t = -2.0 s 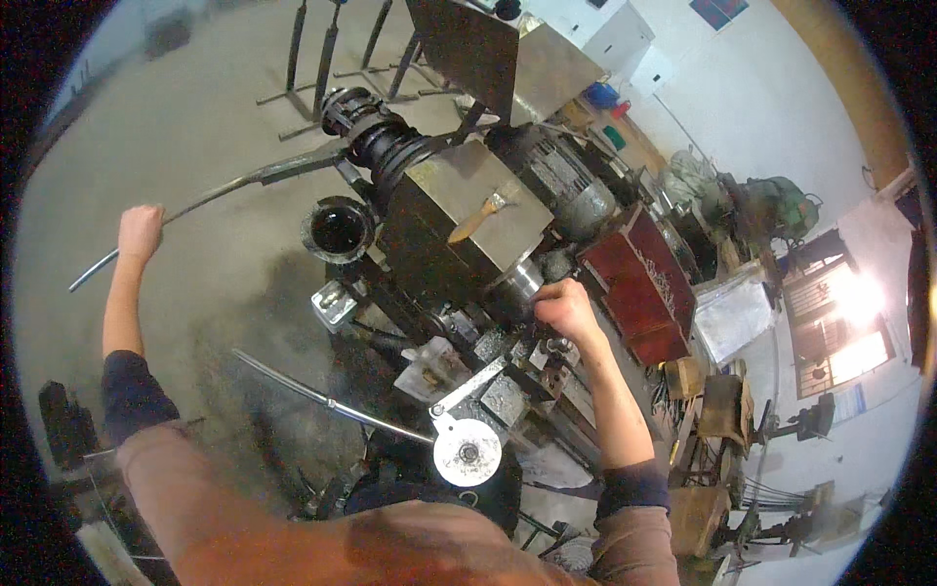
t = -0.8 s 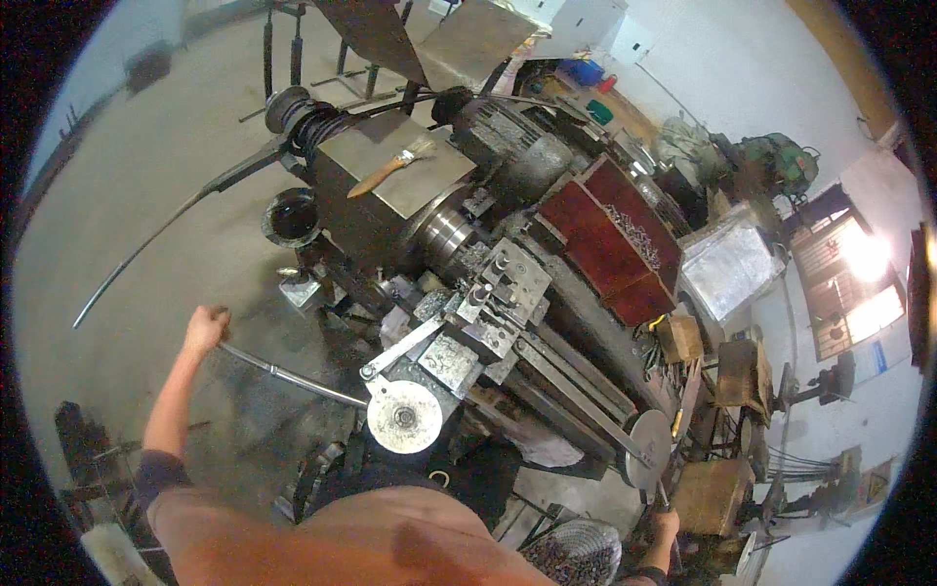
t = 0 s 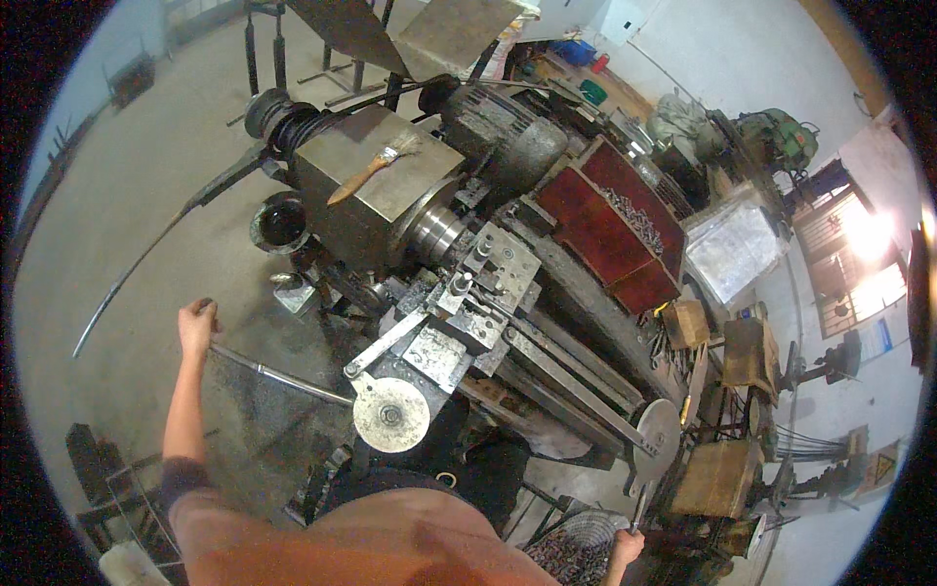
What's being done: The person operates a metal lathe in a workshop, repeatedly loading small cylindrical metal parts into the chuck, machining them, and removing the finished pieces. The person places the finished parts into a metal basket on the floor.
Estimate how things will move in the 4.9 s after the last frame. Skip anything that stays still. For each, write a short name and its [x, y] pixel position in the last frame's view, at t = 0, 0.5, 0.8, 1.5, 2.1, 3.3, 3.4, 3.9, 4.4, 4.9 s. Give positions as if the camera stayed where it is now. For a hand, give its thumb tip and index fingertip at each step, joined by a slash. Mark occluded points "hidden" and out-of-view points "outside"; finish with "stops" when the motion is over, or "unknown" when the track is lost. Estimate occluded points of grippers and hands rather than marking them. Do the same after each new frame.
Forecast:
long curved steel clamp lever: [167, 231] [167, 231] [167, 231] [167, 231] [167, 231] [167, 231] [171, 215] [195, 273] [213, 278] [213, 278]
steel feed lever with bright disc: [278, 377] [278, 372] [305, 345] [324, 337] [315, 321] stops
steel feed lever with large dark disc: [638, 513] [649, 513] [660, 511] [643, 515] [674, 511] stops
lathe carriage with tool block: [488, 286] [491, 283] [490, 275] [494, 267] stops
small cylindrical metal part: [460, 245] [460, 245] [460, 245] [460, 245] [460, 245] [460, 245] [456, 243] [441, 234] [492, 416] [500, 452]
left hand: [212, 303]/[213, 302] [200, 320]/[206, 320] [252, 267]/[256, 270] [279, 252]/[280, 254] [268, 250]/[269, 257] [232, 248]/[229, 236] [177, 220]/[174, 211] [185, 309]/[171, 325] [402, 382]/[418, 361] [492, 461]/[507, 448]
right hand: [624, 534]/[628, 537] [641, 524]/[649, 530] [654, 513]/[660, 517] [632, 527]/[639, 534] [645, 506]/[671, 503] [526, 299]/[526, 268] [471, 264]/[469, 243] [449, 253]/[455, 239] [513, 476]/[489, 424] [516, 516]/[495, 464]

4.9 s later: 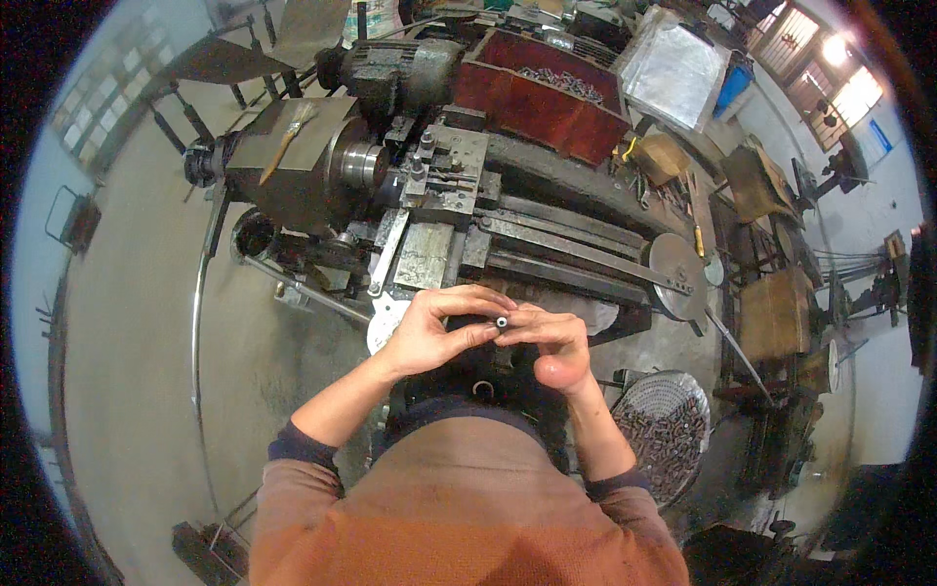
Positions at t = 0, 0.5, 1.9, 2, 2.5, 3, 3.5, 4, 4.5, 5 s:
small cylindrical metal part: hidden hidden hidden hidden hidden hidden hidden hidden [528, 278] [507, 284]
left hand: [495, 333]/[505, 316] [485, 313]/[492, 302] [314, 281]/[322, 265] [313, 280]/[321, 264] [317, 279]/[319, 263] [333, 275]/[328, 263] [346, 275]/[339, 263] [347, 277]/[340, 269] [528, 273]/[514, 271] [506, 288]/[499, 294]
right hand: [538, 378]/[503, 338] [550, 352]/[520, 320] [676, 426]/[679, 423] [673, 419]/[678, 414] [675, 404]/[681, 403] [668, 403]/[674, 403] [669, 400]/[676, 401] [671, 396]/[679, 396] [551, 331]/[554, 290] [527, 322]/[508, 297]

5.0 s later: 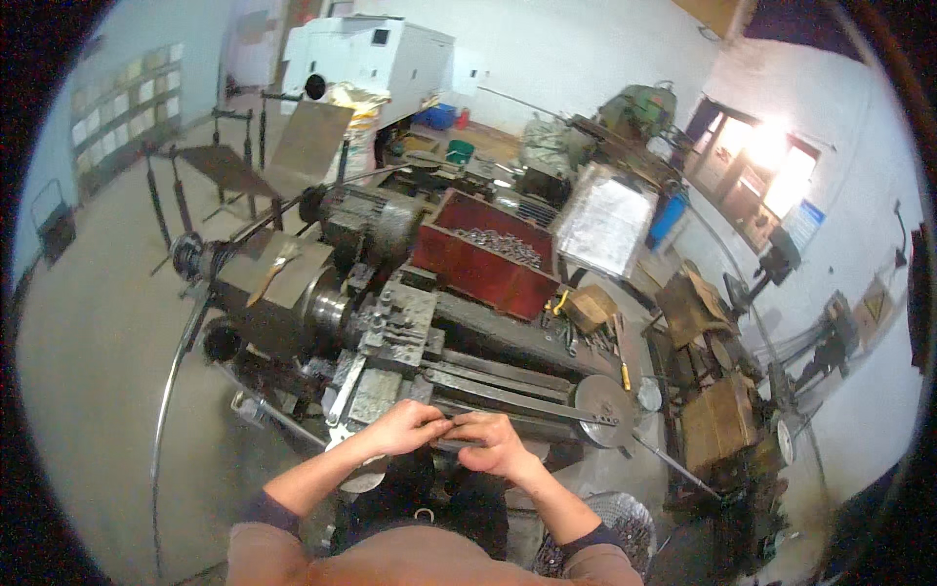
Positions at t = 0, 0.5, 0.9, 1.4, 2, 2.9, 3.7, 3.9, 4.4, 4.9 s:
long curved steel clamp lever: [167, 396] [167, 396] [166, 412] [165, 410] [131, 358] stops
steel feed lever with bright disc: [278, 415] [278, 415] [278, 415] [278, 415] [278, 415] [272, 414] [289, 419] [290, 419] [280, 419] [269, 461]
steel feed lever with large dark disc: [676, 467] [676, 467] hidden hidden hidden [681, 468] [646, 490] [646, 491] [649, 481] [661, 486]
small cylindrical metal part: [448, 423] [371, 354] [362, 318] [358, 322] [368, 319] [356, 316] stops
left hand: [447, 425]/[441, 430] [254, 378]/[255, 369] [160, 446]/[156, 439] [161, 456]/[158, 451] [104, 393]/[103, 387] [232, 402]/[227, 394] [241, 369]/[235, 369] [241, 365]/[237, 367] [228, 371]/[233, 377] [197, 445]/[199, 447]
right hand: [465, 454]/[449, 433] [394, 369]/[379, 354] [369, 329]/[369, 322] [366, 334]/[356, 322] [375, 332]/[369, 319] [638, 437]/[643, 422] [641, 504]/[648, 503] [639, 505]/[646, 503] [646, 492]/[656, 492] [655, 486]/[663, 488]

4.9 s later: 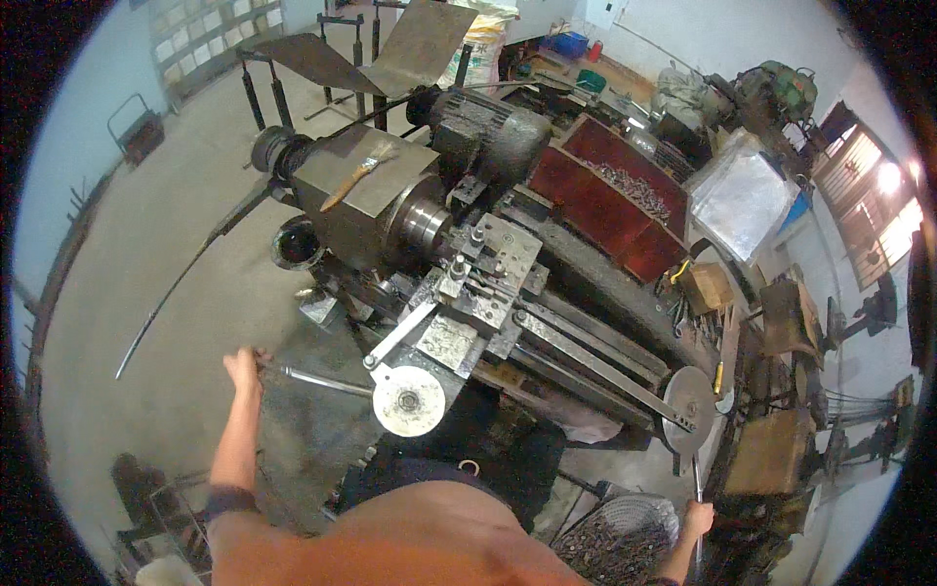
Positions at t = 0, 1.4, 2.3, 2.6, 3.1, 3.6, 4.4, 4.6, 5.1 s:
long curved steel clamp lever: [195, 259] [195, 259] [195, 259] [195, 259] [211, 271] [177, 313] [177, 313] [177, 313] [212, 300]
steel feed lever with large dark disc: [697, 505] [724, 486] stops
small cylindrical metal part: [449, 237] [449, 237] [449, 237] [449, 237] [441, 233] [400, 241] [416, 275] [426, 270] [447, 238]
left hand: [250, 344]/[251, 346] [230, 362]/[232, 368] [321, 305]/[316, 299] [298, 295]/[293, 288] [202, 312]/[191, 322] [327, 250]/[339, 259] [421, 273]/[417, 290] [371, 271]/[372, 267] [218, 348]/[204, 344]
right hand: [692, 504]/[698, 510] [718, 478]/[728, 477] [676, 481]/[678, 475] [625, 317]/[620, 292] [445, 243]/[453, 231] [429, 284]/[410, 254] [433, 308]/[424, 291] [440, 275]/[433, 263] [456, 247]/[457, 240]

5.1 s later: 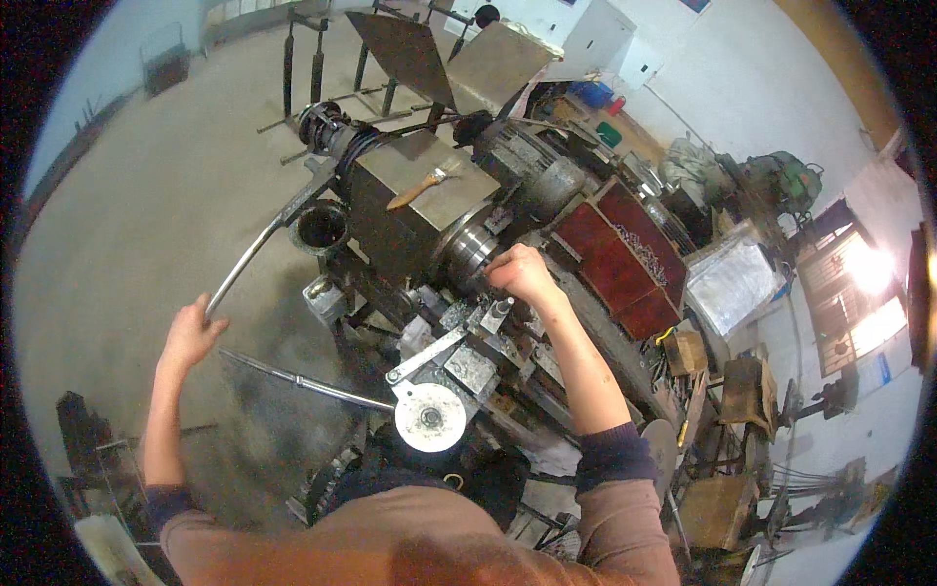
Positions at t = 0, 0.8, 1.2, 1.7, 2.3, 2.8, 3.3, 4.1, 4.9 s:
long curved steel clamp lever: [239, 270] [214, 200] [216, 215] stops
steel feed lever with bright disc: [307, 382] [307, 382] [307, 382] [307, 382] [316, 392] [317, 379] [307, 372] [364, 344] [362, 338]
steel feed lever with large dark disc: [679, 527] [679, 527] [679, 527] [685, 540] [659, 542] [637, 533] [645, 537] [638, 541] [679, 527]
lathe carriage with tool block: [512, 337] [512, 337] [512, 337] [512, 337] [521, 312] [522, 309] [531, 310] [537, 298] [532, 297]
left hand: [224, 320]/[207, 311] [166, 226]/[165, 222] [316, 292]/[309, 283] [289, 296]/[292, 284] [243, 334]/[237, 334] [245, 304]/[242, 302] [229, 309]/[229, 311] [324, 260]/[327, 262] [324, 254]/[321, 258]
right hand: [494, 279]/[494, 271] [504, 278]/[504, 271] [574, 330]/[571, 306] [667, 488]/[672, 483] [649, 530]/[657, 534] [623, 548]/[629, 550] [637, 545]/[645, 548] [629, 547]/[634, 552] [661, 524]/[679, 522]

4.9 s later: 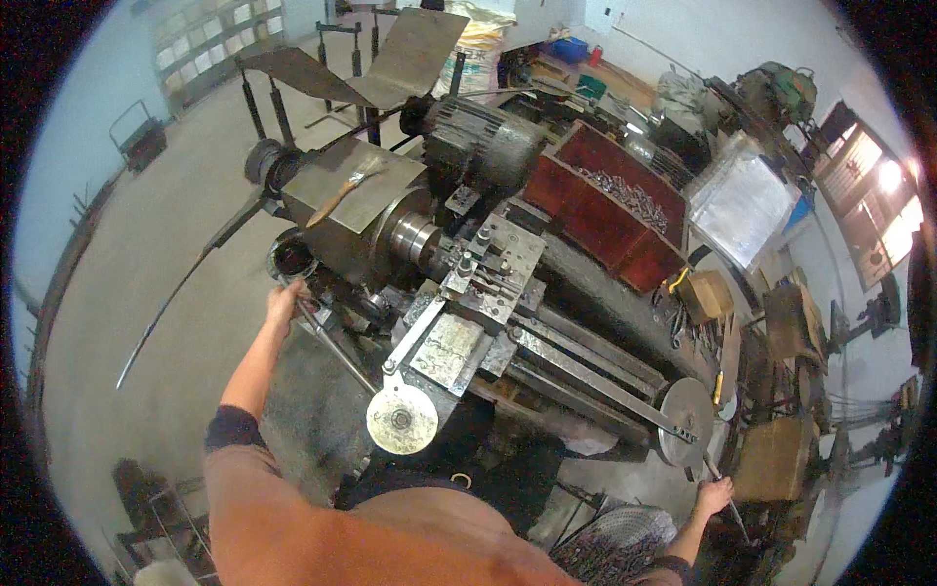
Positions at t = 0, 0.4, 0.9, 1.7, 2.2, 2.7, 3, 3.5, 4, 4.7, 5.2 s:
long curved steel clamp lever: [195, 268] [195, 268] [195, 268] [204, 281] [215, 302] stops
small cylindrical metal part: [438, 248] [438, 248] [438, 248] [433, 245] [446, 299] [493, 440] [490, 447] [509, 427] [563, 375] hidden hidden
left hand: [300, 275]/[301, 279] [314, 310]/[303, 301] [309, 319]/[306, 314] [199, 322]/[185, 322] [240, 339]/[229, 321] [482, 442]/[500, 427] [482, 446]/[496, 434] [502, 429]/[513, 417] [457, 390]/[466, 378] [358, 318]/[357, 306] [346, 314]/[346, 302]
right hand: [710, 489]/[730, 485] [651, 510]/[663, 504] [673, 483]/[677, 472] [439, 258]/[445, 247] [469, 340]/[460, 302] [508, 498]/[489, 445] [505, 501]/[488, 448] [525, 480]/[505, 434] [570, 408]/[562, 383] [582, 439]/[586, 418] [630, 548]/[637, 541]

